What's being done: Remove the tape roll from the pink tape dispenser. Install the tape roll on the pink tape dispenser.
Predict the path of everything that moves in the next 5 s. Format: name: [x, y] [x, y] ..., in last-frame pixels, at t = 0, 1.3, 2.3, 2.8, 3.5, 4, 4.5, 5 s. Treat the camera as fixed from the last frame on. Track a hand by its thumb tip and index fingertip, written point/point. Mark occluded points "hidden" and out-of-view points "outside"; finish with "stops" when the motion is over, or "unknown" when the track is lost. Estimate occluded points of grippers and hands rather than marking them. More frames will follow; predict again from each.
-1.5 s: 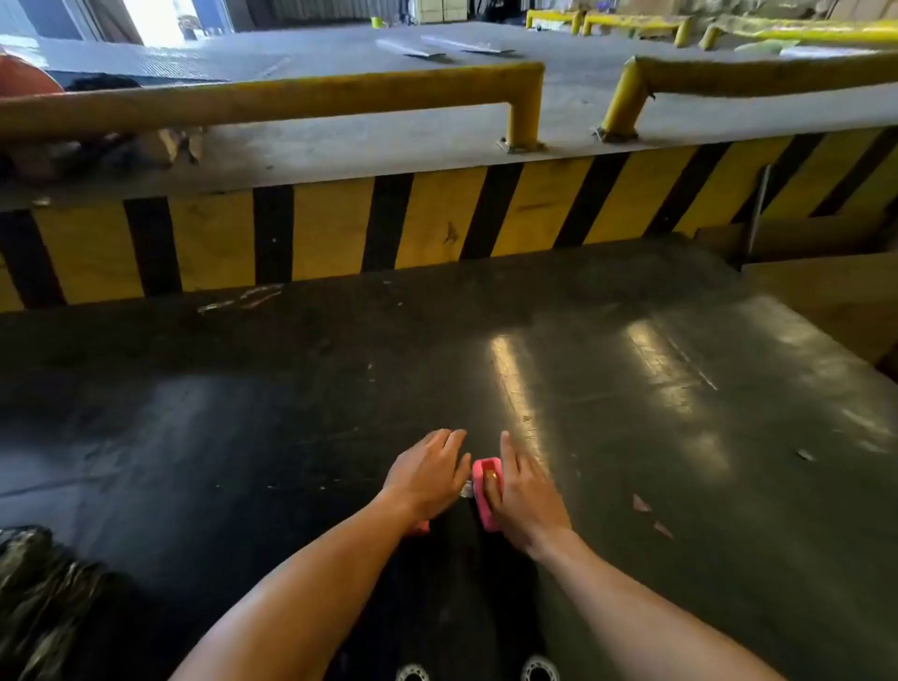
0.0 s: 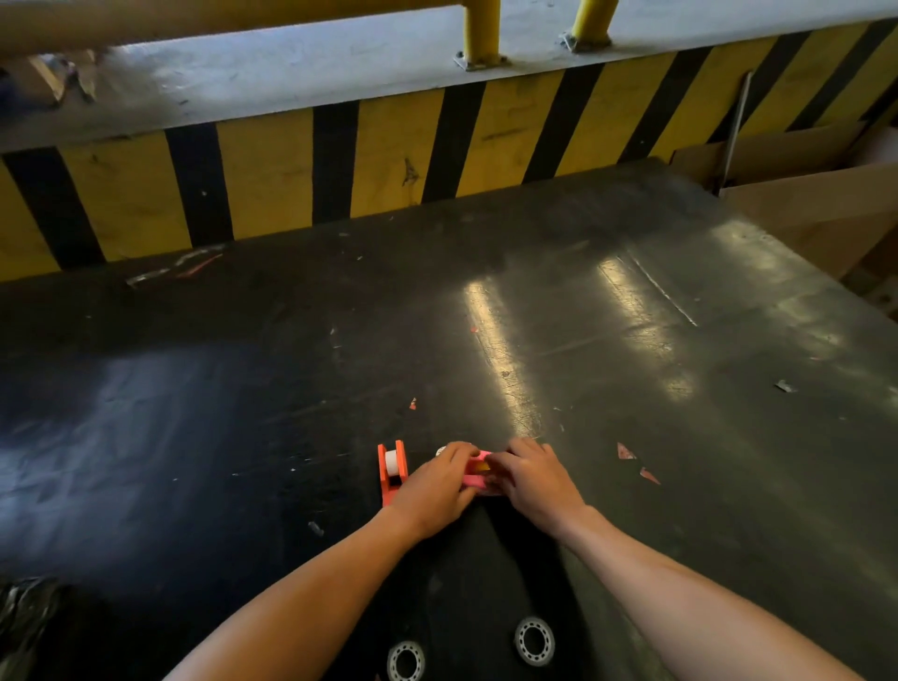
yellowish tape roll: [480, 465] [502, 457] [481, 546] [489, 559] stops
clear plastic spool: hidden hidden [448, 554] [440, 572] [438, 559] [453, 550] [456, 559] [455, 573]
clear tape roll: [535, 640] [535, 640] [535, 640] [535, 640] [489, 562] [465, 551] [460, 554] [458, 568]
left hand: [483, 485]/[481, 447] [484, 482]/[480, 444] [450, 572]/[446, 535] [440, 587]/[435, 548] [439, 573]/[433, 542] [453, 565]/[446, 533] [449, 568]/[440, 528] [443, 574]/[440, 551]
right hand: [489, 473]/[488, 462] [506, 464]/[507, 454] [493, 572]/[479, 550] [500, 605]/[484, 565] [487, 588]/[480, 543] [471, 570]/[462, 531] [469, 572]/[453, 534] [460, 581]/[449, 558]

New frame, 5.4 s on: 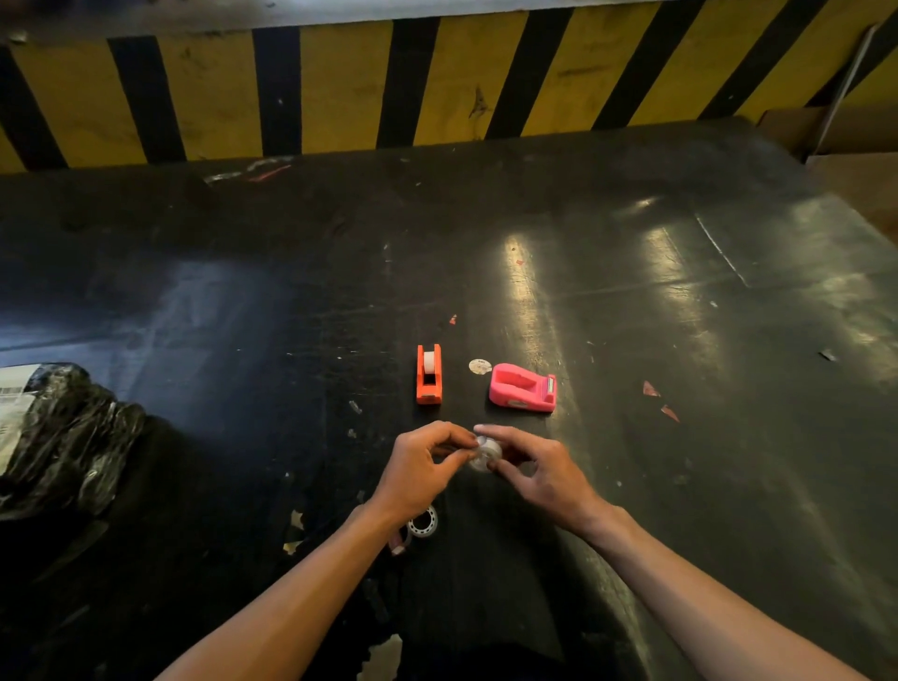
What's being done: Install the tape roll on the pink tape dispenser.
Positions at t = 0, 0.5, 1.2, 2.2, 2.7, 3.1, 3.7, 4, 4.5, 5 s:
clear plastic spool: [483, 454] [527, 408] hidden hidden hidden hidden hidden hidden hidden hidden
clear tape roll: [485, 454] [528, 408] [521, 377] [518, 375] [519, 378] [519, 381] [519, 375] [521, 375] stops
left hand: [469, 454]/[474, 439] [489, 410]/[496, 386] [506, 392]/[510, 358] [507, 382]/[512, 359] [506, 383]/[511, 358] [506, 381]/[511, 358] [511, 382]/[514, 362] stops
right hand: [492, 466]/[475, 425] [533, 416]/[528, 397] [527, 386]/[521, 374] [528, 374]/[520, 366] [515, 386]/[516, 372] [532, 384]/[522, 375] [536, 390]/[529, 381] [534, 382]/[529, 374] [557, 387]/[551, 378] [568, 399]/[561, 385]

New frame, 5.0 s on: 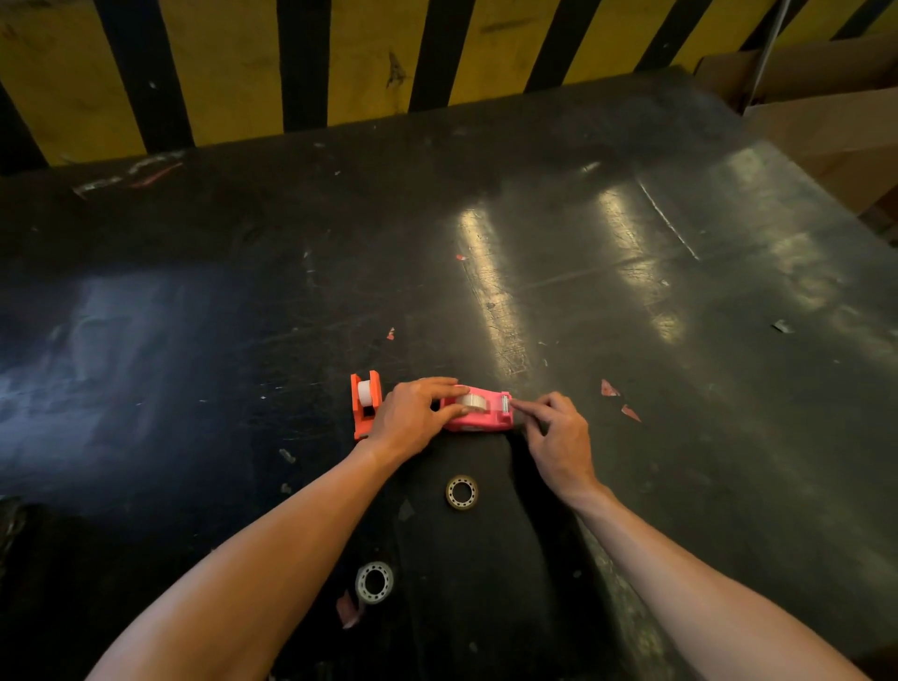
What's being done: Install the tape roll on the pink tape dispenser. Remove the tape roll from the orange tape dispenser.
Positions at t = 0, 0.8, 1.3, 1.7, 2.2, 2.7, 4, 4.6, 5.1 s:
pink tape dispenser: [477, 410] [476, 410] [478, 410] [476, 377] [476, 360] [481, 369] stops
orange tape dispenser body: [370, 404] [370, 404] [370, 404] [370, 404] [370, 404] [379, 419] [395, 496] [419, 476] [428, 481]
orange dispenser side plate: [356, 406] [356, 406] [356, 406] [356, 406] [356, 406] [358, 419] [272, 518] stops
clear tape roll: [474, 402] [474, 402] [475, 401] [478, 371] [480, 351] [482, 359] stops
thin white tape roll: [365, 392] [365, 392] [365, 392] [365, 392] [365, 392] [365, 402] [366, 496] [334, 551] [316, 565]
left hand: [464, 408]/[465, 383] [464, 411]/[464, 386] [462, 410]/[462, 378] [435, 462]/[418, 418] [375, 454]/[393, 439] [350, 411]/[358, 395] [373, 506]/[368, 462] [345, 536]/[348, 501] [378, 567]/[394, 531]
right hand: [523, 416]/[514, 401] [500, 443]/[510, 408] [501, 443]/[515, 389] [475, 409]/[491, 371] [454, 367]/[487, 331] [377, 408]/[368, 396] [387, 488]/[379, 468] [419, 474]/[410, 457] [429, 479]/[421, 458]

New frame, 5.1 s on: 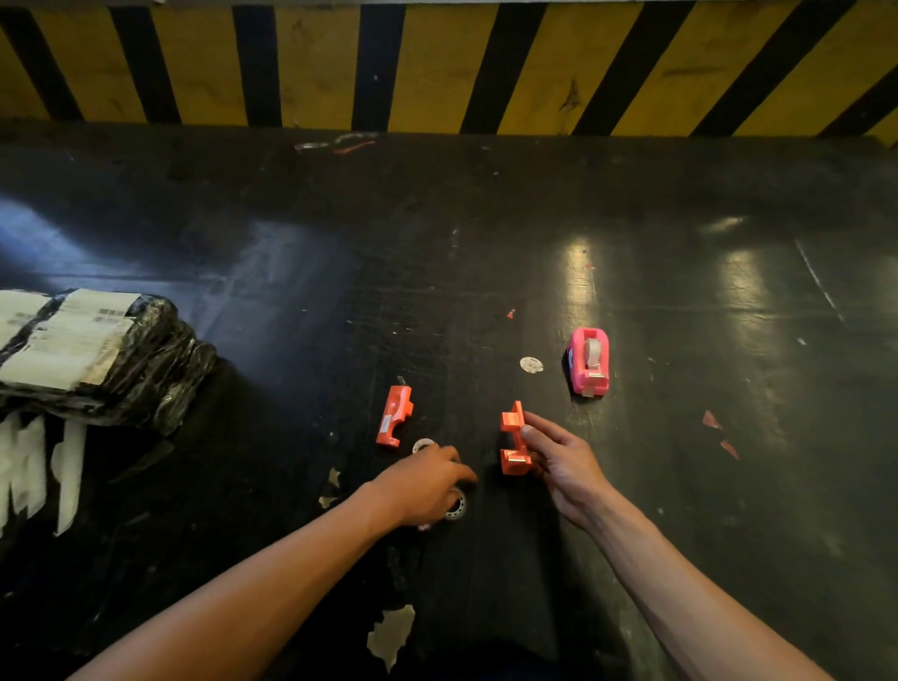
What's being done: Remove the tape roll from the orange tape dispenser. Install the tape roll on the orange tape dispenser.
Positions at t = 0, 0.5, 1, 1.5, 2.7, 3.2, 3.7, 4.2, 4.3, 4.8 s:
orange tape dispenser body: [515, 441] [498, 453] [487, 464] [491, 460] [499, 448] [497, 432] [497, 433] [501, 442] [502, 444] [505, 470]
orange dispenser side plate: [394, 416] [394, 416] [394, 416] [394, 416] [401, 405] [448, 404] [479, 424] [484, 435] [485, 438] [493, 475]
clear tape roll: [453, 504] [465, 455] [464, 455] [481, 440] [494, 427] [494, 411] [497, 410] [496, 420] [496, 420] [492, 451]
left hand: [459, 489]/[477, 469] [465, 446]/[456, 435] [466, 434]/[461, 432] [479, 434]/[484, 418] [408, 398]/[388, 372] [449, 397]/[445, 374] [483, 414]/[482, 388] [487, 433]/[481, 405] [488, 435]/[481, 406] [482, 464]/[486, 425]
right hand: [523, 433]/[518, 416] [503, 444]/[500, 424] [480, 455]/[480, 431] [496, 448]/[494, 430] [505, 439]/[500, 420] [504, 425]/[500, 406] [505, 422]/[501, 404] [506, 432]/[499, 413] [506, 432]/[499, 413] [510, 453]/[493, 434]

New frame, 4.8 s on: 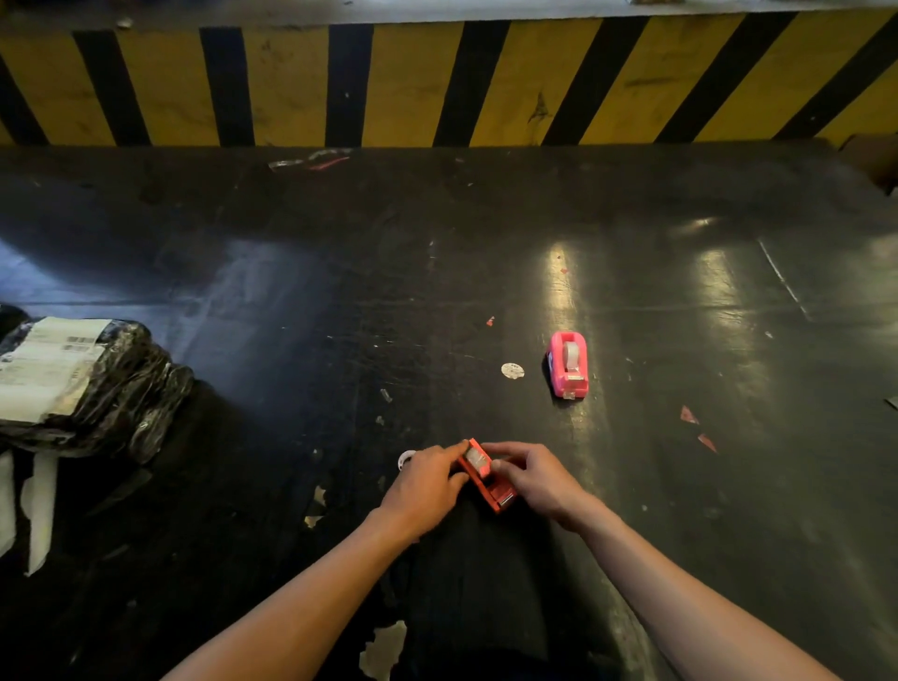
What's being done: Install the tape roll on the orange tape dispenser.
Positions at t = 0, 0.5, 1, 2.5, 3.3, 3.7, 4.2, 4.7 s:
orange tape dispenser body: [491, 477] [486, 478] [472, 472] [485, 471] [477, 472] [486, 381] [500, 367] [499, 370]
orange dispenser side plate: [478, 483] [473, 483] [465, 479] [476, 480] [466, 479] [472, 382] [488, 367] [487, 367]
yellowish tape roll: hidden hidden hidden [530, 454] [530, 454] [519, 456] [506, 459] [492, 461]
clear tape roll: [477, 459] [474, 465] [466, 462] [471, 463] [464, 460] [483, 366] [498, 356] [498, 356]
left hand: [468, 472]/[471, 433] [463, 474]/[470, 437] [463, 477]/[463, 442] [457, 477]/[460, 437] [405, 468]/[402, 418] [384, 480]/[366, 443] [386, 482]/[367, 445] [420, 461]/[421, 429]
right hand: [495, 460]/[477, 442] [486, 474]/[483, 446] [477, 478]/[470, 462] [525, 484]/[522, 459] [491, 511]/[473, 457] [481, 413]/[484, 359] [481, 401]/[509, 342] [487, 478]/[487, 449]

